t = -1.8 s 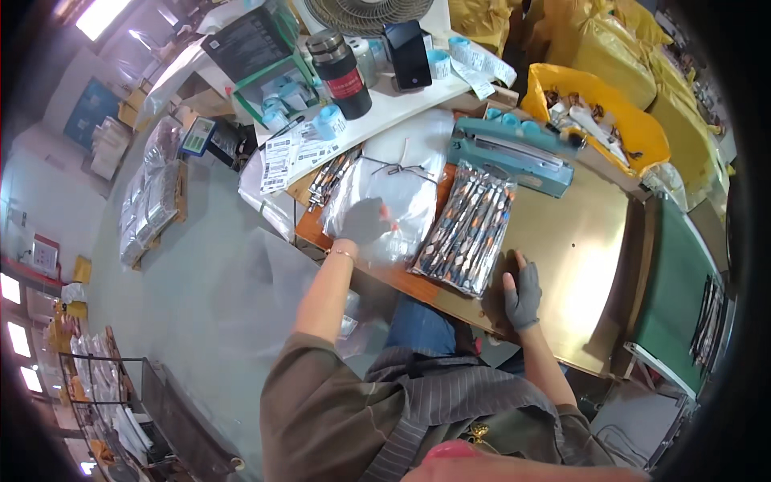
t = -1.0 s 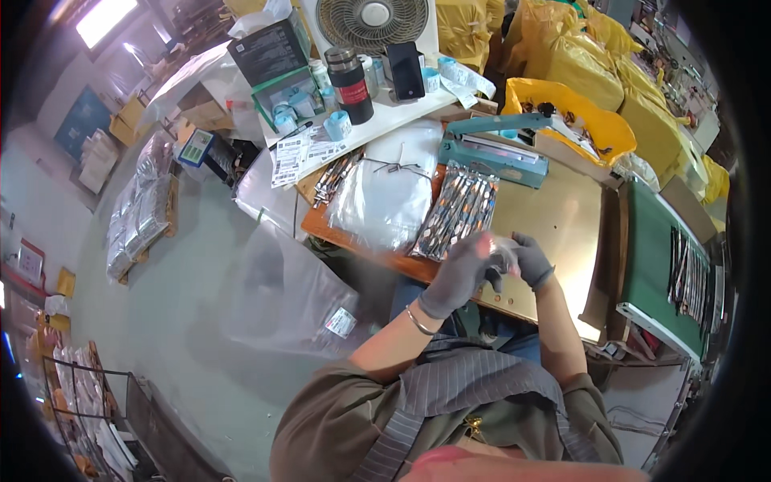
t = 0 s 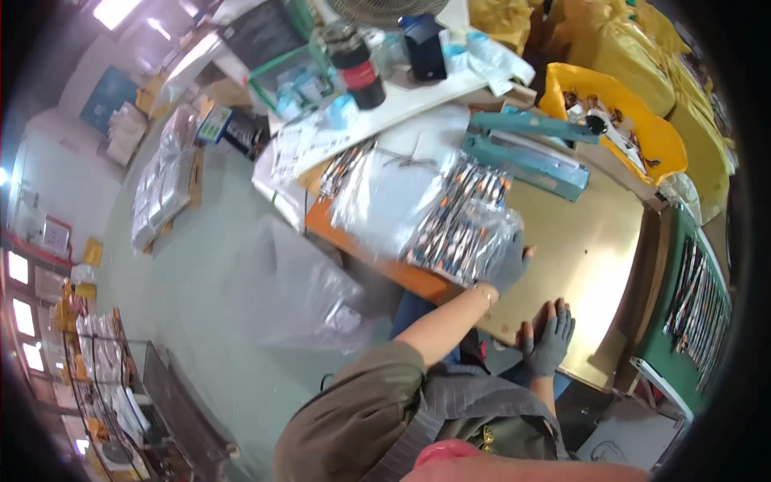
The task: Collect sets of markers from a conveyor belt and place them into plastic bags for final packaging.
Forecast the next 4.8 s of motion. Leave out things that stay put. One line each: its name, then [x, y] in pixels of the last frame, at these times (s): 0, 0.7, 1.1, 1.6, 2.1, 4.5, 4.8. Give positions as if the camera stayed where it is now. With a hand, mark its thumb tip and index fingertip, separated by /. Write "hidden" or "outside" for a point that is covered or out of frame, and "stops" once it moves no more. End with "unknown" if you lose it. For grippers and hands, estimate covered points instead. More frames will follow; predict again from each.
clear plastic bag: [494, 239] [483, 232] [493, 225] [513, 204] [526, 215] [599, 259] [584, 244]
bunch of patterned stick packets: [696, 307] [696, 307] [696, 307] [696, 307] [696, 307] [661, 285] [629, 293]
left hand: [532, 252]/[520, 226] [533, 248]/[516, 219] [535, 242]/[523, 216] [553, 221]/[538, 197] [568, 232]/[552, 204] [649, 258]/[628, 241] [638, 253]/[612, 252]
right hand: [532, 326]/[555, 305] [515, 318]/[547, 296] [512, 319]/[541, 300] [514, 314]/[546, 292] [525, 335]/[558, 311] [675, 266]/[670, 279] [640, 263]/[618, 261]

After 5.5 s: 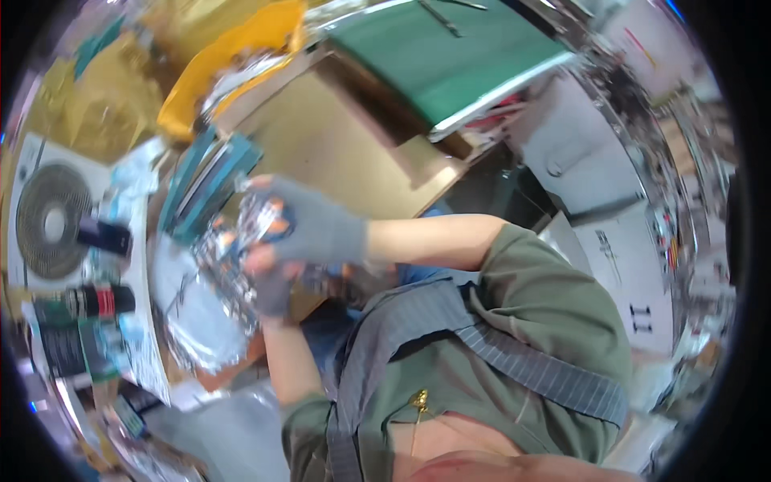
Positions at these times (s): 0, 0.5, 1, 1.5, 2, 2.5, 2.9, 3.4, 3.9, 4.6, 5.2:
clear plastic bag: [247, 247] [245, 255] [322, 288] [213, 218] [253, 186] [217, 233] [258, 217] [247, 224] [262, 225] stops
bunch of patterned stick packets: [289, 241] [335, 295] [351, 294] [222, 220] [260, 190] [224, 238] [264, 222] [249, 228] [262, 227] stops
teal heat sealer: [205, 184] [205, 184] [205, 184] [205, 184] [205, 184] [192, 193] [183, 199] [197, 188] [205, 181] stops
few patterned wrappers: hidden hidden hidden hidden hidden hidden [304, 93] [304, 93] [304, 98] [308, 217] [163, 341]
left hand: [294, 253]/[289, 215] [272, 253]/[260, 218] [368, 290]/[353, 298] [181, 174]/[178, 169] [192, 197]/[202, 199] [188, 204]/[191, 192] [235, 206]/[234, 202] [217, 212]/[217, 210] [222, 220]/[199, 216] [304, 245]/[326, 254] [213, 294]/[232, 282]
right hand: [265, 264]/[248, 184] [276, 266]/[259, 262] [362, 266]/[358, 252] [209, 153]/[210, 141] [268, 107]/[271, 104] [216, 174]/[228, 161] [177, 137]/[191, 122] [213, 138]/[219, 135] [316, 117]/[323, 102] [305, 165]/[304, 187] [325, 332]/[310, 347]

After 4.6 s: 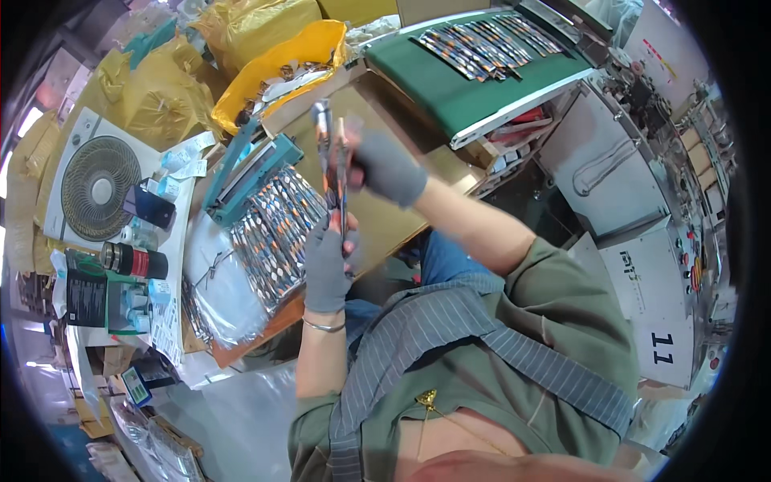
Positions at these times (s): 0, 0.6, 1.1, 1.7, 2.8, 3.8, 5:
few patterned wrappers: [333, 169] [213, 207] [304, 223] [377, 186] [385, 33] hidden hidden
bare wooden chopsticks: hidden [245, 238] [292, 112] [375, 102] hidden hidden hidden
left hand: [330, 214]/[348, 225] [249, 232]/[267, 224] [318, 248]/[333, 256] [354, 223]/[376, 242] [351, 72]/[345, 62] [434, 272]/[430, 270] [400, 222]/[401, 216]
right hand: [338, 147]/[337, 167] [333, 266]/[317, 266] [286, 136]/[300, 133] [384, 105]/[368, 107] [670, 190]/[684, 193] [437, 282]/[428, 266] [439, 183]/[418, 177]

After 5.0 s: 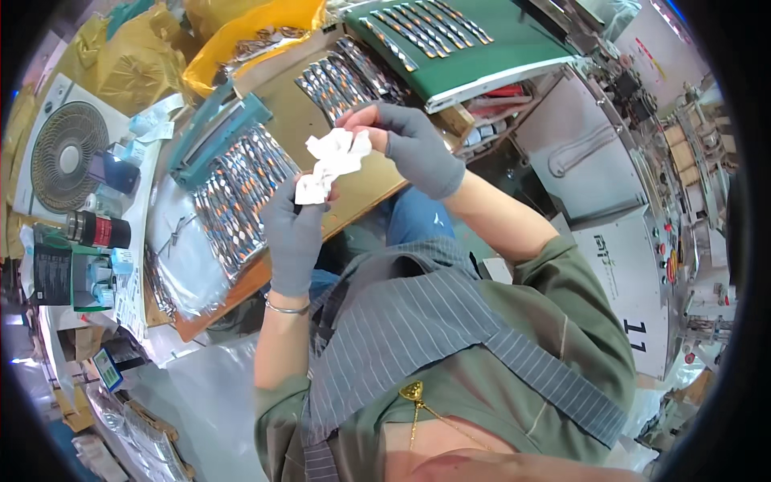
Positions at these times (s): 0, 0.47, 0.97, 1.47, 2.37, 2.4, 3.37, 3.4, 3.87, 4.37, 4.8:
white tissue: [331, 163] [307, 145] [477, 420] [499, 342] [300, 216] [278, 194] [281, 28] [282, 29] hidden hidden hidden
bunch of patterned stick packets: [347, 80] [347, 80] [347, 80] [347, 80] [347, 80] [347, 80] [346, 104] [344, 102] [318, 135] [317, 136] [319, 152]
single patterned stick packet: hidden hidden hidden hidden [364, 46] [364, 46] [364, 46] [364, 46] [329, 80] stops
left hand: [322, 185]/[325, 180] [298, 171]/[299, 159] [273, 444]/[377, 463] [501, 412]/[538, 384] [253, 261]/[281, 236] [250, 237]/[257, 210] [214, 42]/[248, 58] [212, 39]/[250, 56] [236, 36]/[266, 65] [259, 61]/[250, 70] [303, 116]/[314, 135]
right hand: [356, 143]/[339, 139] [318, 113]/[322, 110] [715, 255]/[657, 348] [624, 191]/[564, 184] [371, 127]/[362, 129] [357, 125]/[351, 127] [346, 81]/[371, 69] [346, 81]/[372, 68] [319, 120]/[343, 90] [318, 127]/[347, 91] [311, 117]/[305, 128]

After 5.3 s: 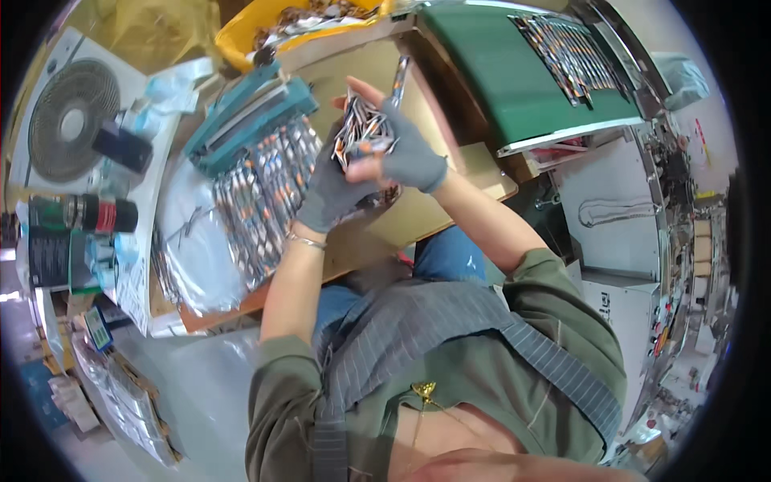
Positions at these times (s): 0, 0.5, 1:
bunch of patterned stick packets: [364, 142] [356, 272] [348, 275]
left hand: [391, 186]/[369, 129] [205, 249]/[212, 246] [177, 263]/[169, 264]
right hand: [364, 167]/[367, 87] [312, 227]/[313, 229] [301, 222]/[307, 227]

